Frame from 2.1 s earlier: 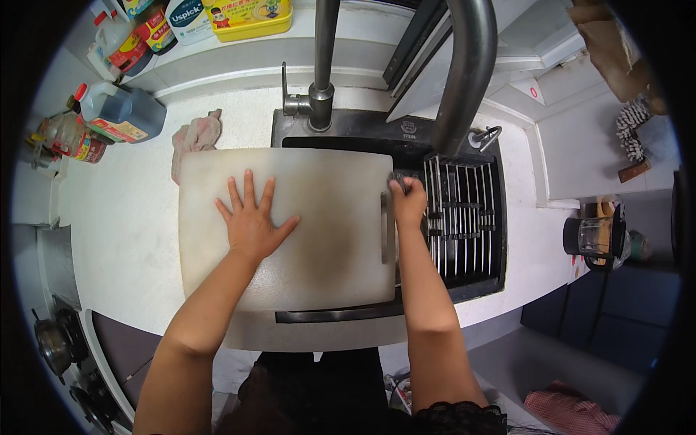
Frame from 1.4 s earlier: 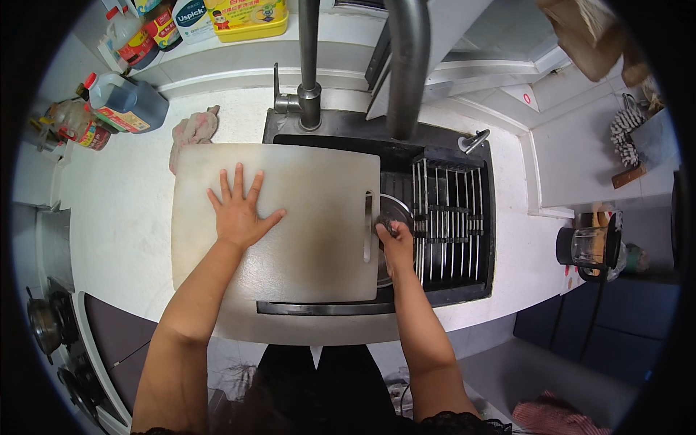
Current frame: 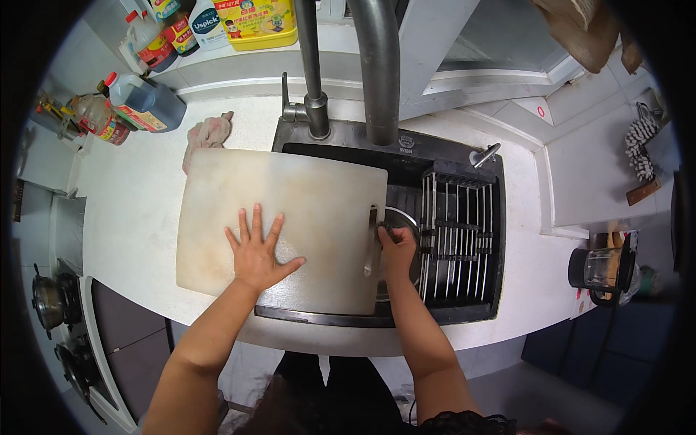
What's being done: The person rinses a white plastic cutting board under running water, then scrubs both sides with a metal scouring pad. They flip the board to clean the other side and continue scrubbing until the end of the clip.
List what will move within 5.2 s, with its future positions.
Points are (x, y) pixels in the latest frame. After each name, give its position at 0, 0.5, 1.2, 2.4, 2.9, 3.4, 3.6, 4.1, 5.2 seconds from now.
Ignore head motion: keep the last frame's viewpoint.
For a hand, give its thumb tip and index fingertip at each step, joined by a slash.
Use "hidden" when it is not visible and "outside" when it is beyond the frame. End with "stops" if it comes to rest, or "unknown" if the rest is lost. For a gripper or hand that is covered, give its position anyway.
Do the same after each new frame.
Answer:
metal scouring pad: (389, 231) (390, 232) (398, 189) (351, 203) (387, 186) (349, 202) (389, 179) (356, 196) (366, 189)
right hand: (378, 222)/(389, 228) (381, 223)/(391, 230) (391, 193)/(399, 187) (363, 210)/(358, 200) (387, 192)/(385, 185) (352, 211)/(348, 200) (381, 188)/(382, 179) (360, 200)/(359, 199) (373, 193)/(372, 189)

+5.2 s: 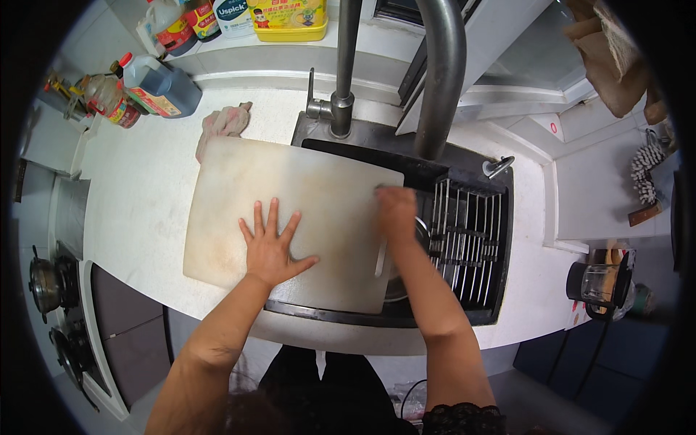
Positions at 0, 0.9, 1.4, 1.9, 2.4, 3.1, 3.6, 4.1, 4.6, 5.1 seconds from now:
metal scouring pad: (380, 190) (383, 180) (355, 201) (395, 183) (373, 178) (391, 171) (381, 169) (377, 165) (364, 162) (350, 211)
right hand: (386, 195)/(385, 191) (379, 188)/(377, 187) (365, 203)/(366, 203) (388, 194)/(388, 189) (372, 186)/(370, 182) (379, 178)/(379, 175) (372, 175)/(371, 172) (372, 173)/(370, 170) (357, 172)/(356, 170) (352, 222)/(353, 216)

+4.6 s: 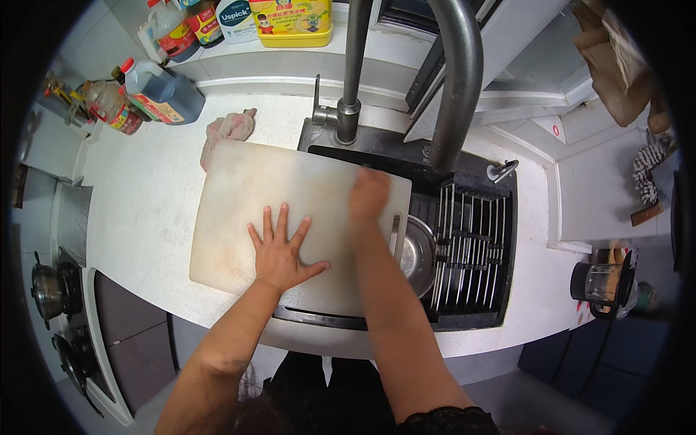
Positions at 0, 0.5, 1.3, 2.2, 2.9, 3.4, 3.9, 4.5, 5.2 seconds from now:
metal scouring pad: (365, 167) (353, 216) (390, 203) (396, 222) (405, 193) (402, 220) (401, 239) (395, 275) (400, 263)
right hand: (359, 177)/(357, 175) (355, 228)/(355, 222) (387, 215)/(385, 210) (398, 230)/(398, 221) (407, 203)/(404, 197) (403, 228)/(401, 226) (400, 244)/(401, 241) (396, 272)/(395, 269) (406, 267)/(404, 264)

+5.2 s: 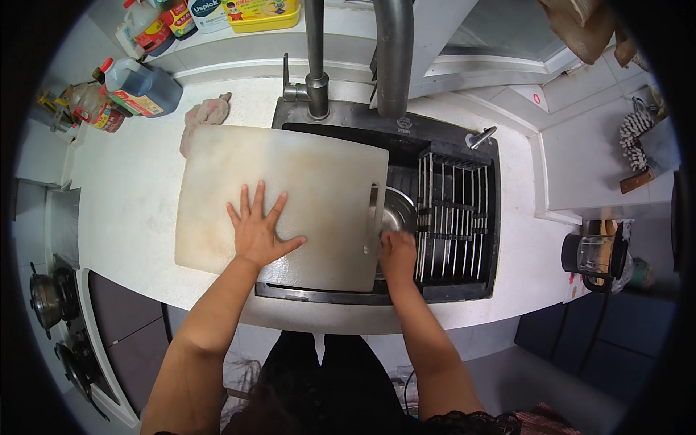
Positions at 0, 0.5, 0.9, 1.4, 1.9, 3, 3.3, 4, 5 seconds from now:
metal scouring pad: (384, 236) (376, 231) (379, 206) (387, 213) (393, 219) (394, 218) (375, 203) (398, 210) (381, 168)
right hand: (389, 240)/(388, 236) (377, 238)/(377, 234) (379, 213)/(380, 209) (385, 227)/(386, 226) (387, 229)/(389, 214) (387, 221)/(392, 216) (370, 210)/(375, 200) (385, 211)/(390, 203) (365, 171)/(365, 172)

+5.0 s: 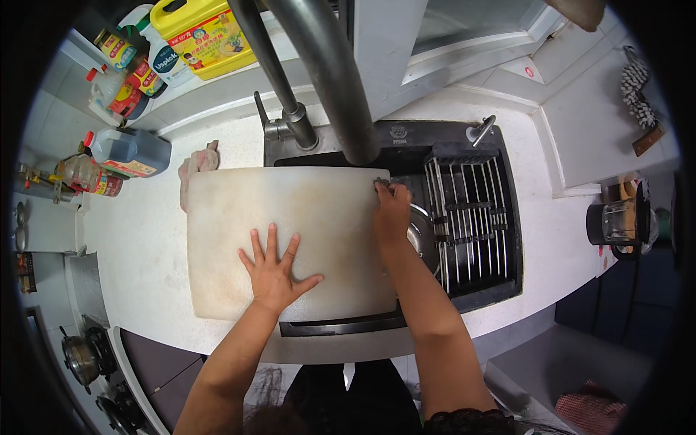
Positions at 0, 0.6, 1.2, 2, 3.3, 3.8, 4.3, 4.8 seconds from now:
metal scouring pad: (383, 185) (309, 191) (383, 200) (326, 177) (318, 203) (383, 204) (382, 217) (350, 213)
left hand: (316, 280)/(295, 236) (312, 285)/(294, 239) (317, 284)/(298, 239) (318, 284)/(299, 239) (316, 286)/(298, 241) (314, 288)/(296, 241) (315, 296)/(294, 246) (317, 301)/(294, 250)
right hand: (366, 192)/(367, 193) (309, 199)/(314, 196) (382, 208)/(382, 200) (328, 189)/(327, 180) (325, 214)/(321, 205) (383, 204)/(381, 194) (382, 216)/(382, 207) (348, 228)/(349, 218)

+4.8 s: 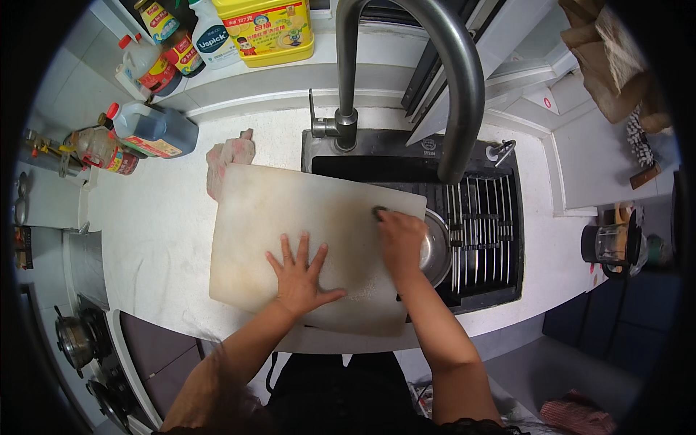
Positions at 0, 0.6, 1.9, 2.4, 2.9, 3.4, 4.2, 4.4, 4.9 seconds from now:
metal scouring pad: (380, 213) (371, 194) hidden (355, 206) (354, 221) (355, 221) (342, 227) (356, 184) (344, 189)
right hand: (377, 227)/(378, 218) (370, 202)/(368, 196) (363, 187)/(361, 181) (359, 204)/(357, 199) (360, 219)/(355, 213) (362, 223)/(357, 216) (348, 226)/(344, 220) (358, 194)/(354, 188) (346, 199)/(343, 190)

